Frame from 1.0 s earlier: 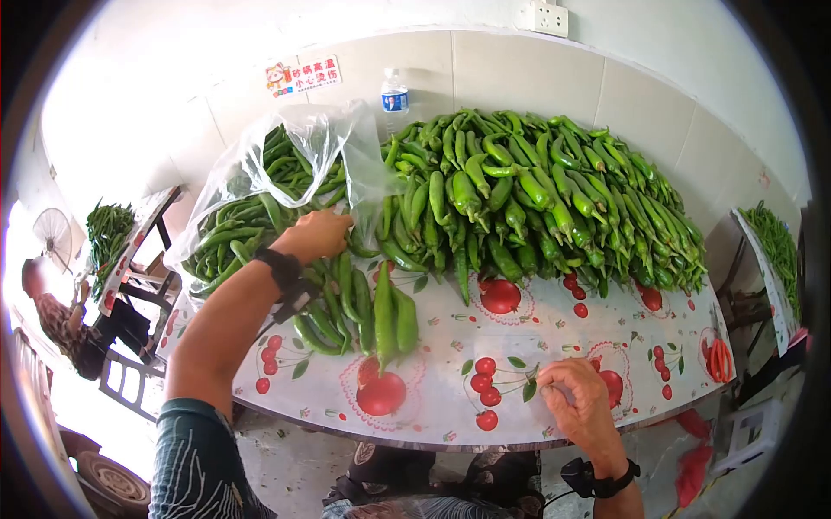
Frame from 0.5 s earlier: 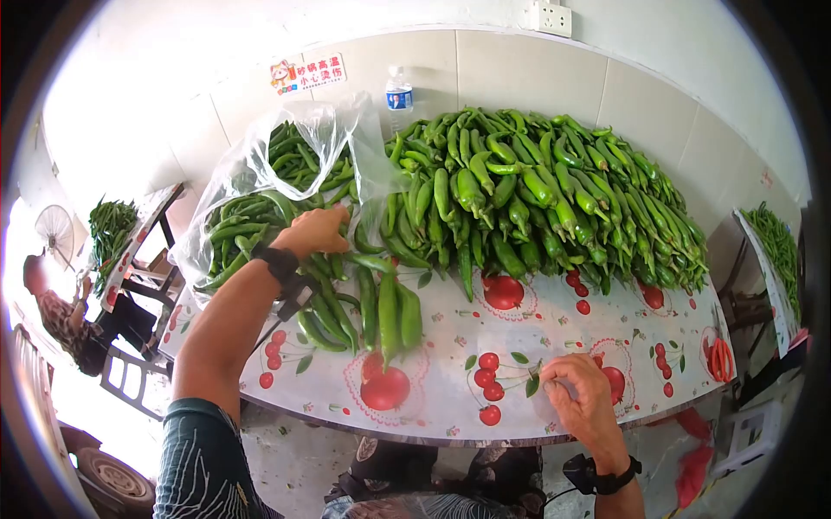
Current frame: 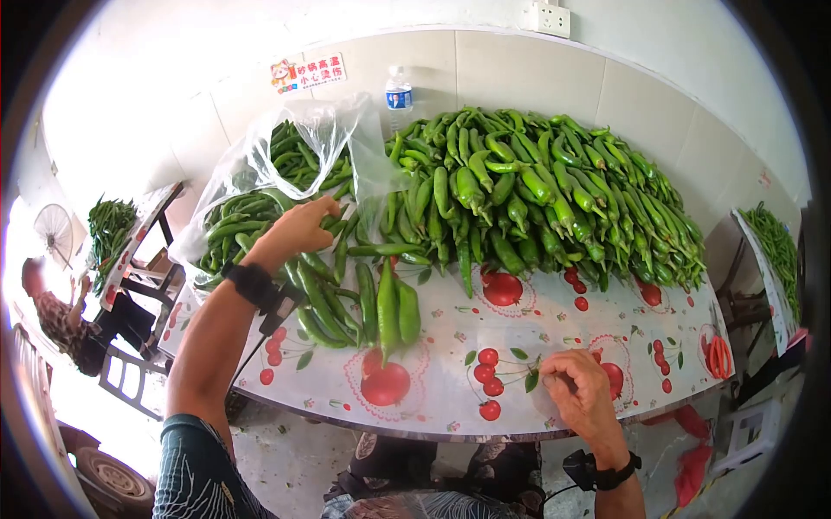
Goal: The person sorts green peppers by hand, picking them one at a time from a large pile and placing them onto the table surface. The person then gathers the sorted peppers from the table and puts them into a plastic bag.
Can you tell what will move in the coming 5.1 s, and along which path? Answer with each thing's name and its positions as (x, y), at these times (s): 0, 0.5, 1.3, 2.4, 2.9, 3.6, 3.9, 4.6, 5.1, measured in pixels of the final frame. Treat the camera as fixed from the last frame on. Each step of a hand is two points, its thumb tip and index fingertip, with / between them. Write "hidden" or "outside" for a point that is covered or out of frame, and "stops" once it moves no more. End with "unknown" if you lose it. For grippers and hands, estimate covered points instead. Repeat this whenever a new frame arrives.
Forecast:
green pepper: hidden hidden hidden (451, 315) (556, 268) (437, 195) stops
thick green pepper: hidden (354, 271) (500, 327) (436, 336) (436, 336) (436, 336) (436, 336) (436, 336) (412, 326)
slender green pepper: hidden hidden (504, 351) hidden (462, 322) stops
left hand: (326, 236)/(333, 213) (338, 285)/(351, 255) (448, 355)/(487, 344) (443, 411)/(457, 386) stops
right hand: (549, 381)/(549, 371) (548, 380)/(549, 372) (557, 384)/(556, 374) (456, 326)/(444, 311) (593, 243)/(595, 233) (444, 193)/(432, 184) (455, 211)/(434, 195) (463, 351)/(457, 316) (423, 335)/(407, 311)

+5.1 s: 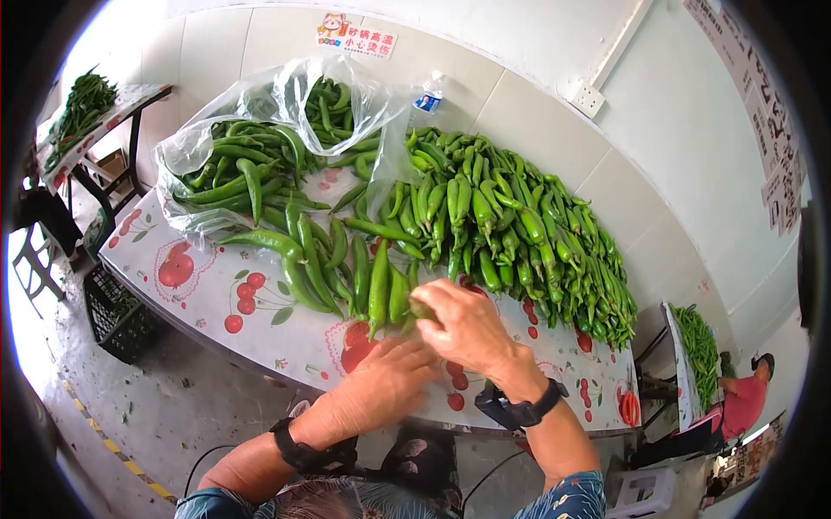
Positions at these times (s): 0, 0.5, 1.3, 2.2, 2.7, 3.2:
thick green pepper: (423, 309) (571, 223) (538, 209) (523, 218) stops
slender green pepper: (448, 319) (448, 319) (448, 319) (448, 319) (430, 320) (585, 225)
left hand: (420, 397)/(435, 373) (421, 397)/(438, 374) (421, 397)/(437, 375) (419, 396)/(435, 375) (409, 378)/(425, 358) (400, 371)/(416, 352)
right hand: (424, 320)/(417, 294) (587, 242)/(595, 220) (551, 222)/(552, 207) (522, 235)/(525, 214) (447, 329)/(439, 311) (583, 242)/(590, 228)

